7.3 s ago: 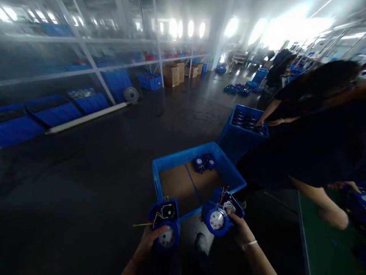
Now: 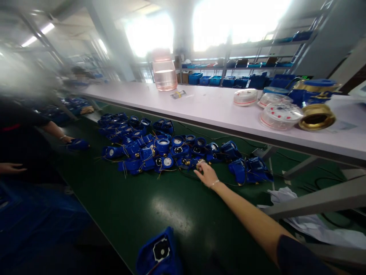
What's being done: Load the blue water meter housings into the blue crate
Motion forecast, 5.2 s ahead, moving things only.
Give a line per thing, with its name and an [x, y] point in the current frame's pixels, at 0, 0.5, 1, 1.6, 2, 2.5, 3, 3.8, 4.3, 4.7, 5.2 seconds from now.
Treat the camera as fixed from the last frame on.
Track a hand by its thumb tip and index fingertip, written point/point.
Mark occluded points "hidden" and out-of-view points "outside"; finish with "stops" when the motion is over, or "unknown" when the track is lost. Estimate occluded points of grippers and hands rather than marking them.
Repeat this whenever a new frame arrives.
blue plastic meter housing shell: hidden hidden hidden outside outside outside outside outside [186, 272] [185, 263] outside
water meter body with white dial: [202, 164] [205, 167] [215, 181] outside outside outside outside outside outside outside outside
right hand: [194, 177]/[192, 174] [199, 165]/[200, 164] [220, 178]/[224, 181] outside outside outside/[213, 273] outside outside outside outside/[215, 270] outside

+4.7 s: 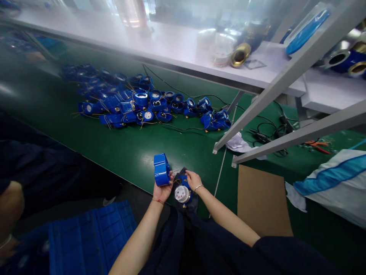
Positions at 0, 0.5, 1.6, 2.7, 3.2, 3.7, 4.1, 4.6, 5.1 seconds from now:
blue plastic meter housing shell: [162, 170] [158, 174] [182, 175] [181, 179] [180, 183] [177, 187] stops
left hand: [163, 176]/[169, 171] [154, 177]/[164, 174] [178, 172]/[182, 174] [179, 172]/[183, 175] [175, 176]/[178, 180] [171, 182]/[169, 186] [170, 176]/[168, 183] [169, 174]/[169, 183] [169, 179]/[169, 183]
right hand: [182, 176]/[181, 173] [175, 182]/[175, 183] [184, 183]/[183, 180] [180, 175]/[179, 173] [174, 174]/[176, 177] [170, 177]/[172, 180] [166, 182]/[169, 184] [170, 184]/[172, 182] [171, 182]/[171, 182]

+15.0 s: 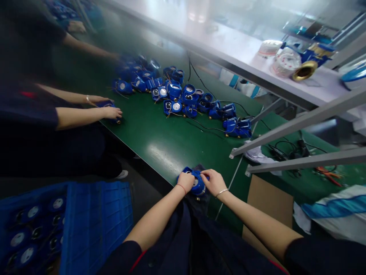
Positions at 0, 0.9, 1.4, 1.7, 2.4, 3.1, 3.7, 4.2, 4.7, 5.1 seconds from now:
left hand: [197, 184]/[193, 181] [192, 181]/[192, 182] [190, 175]/[190, 177] [192, 174]/[190, 175] [182, 181]/[183, 188] [189, 175]/[184, 176] [190, 174]/[184, 172] stops
right hand: [200, 176]/[198, 177] [196, 181]/[194, 181] [191, 178]/[190, 178] [191, 177]/[190, 178] [196, 179]/[194, 181] [201, 185]/[200, 187] stops

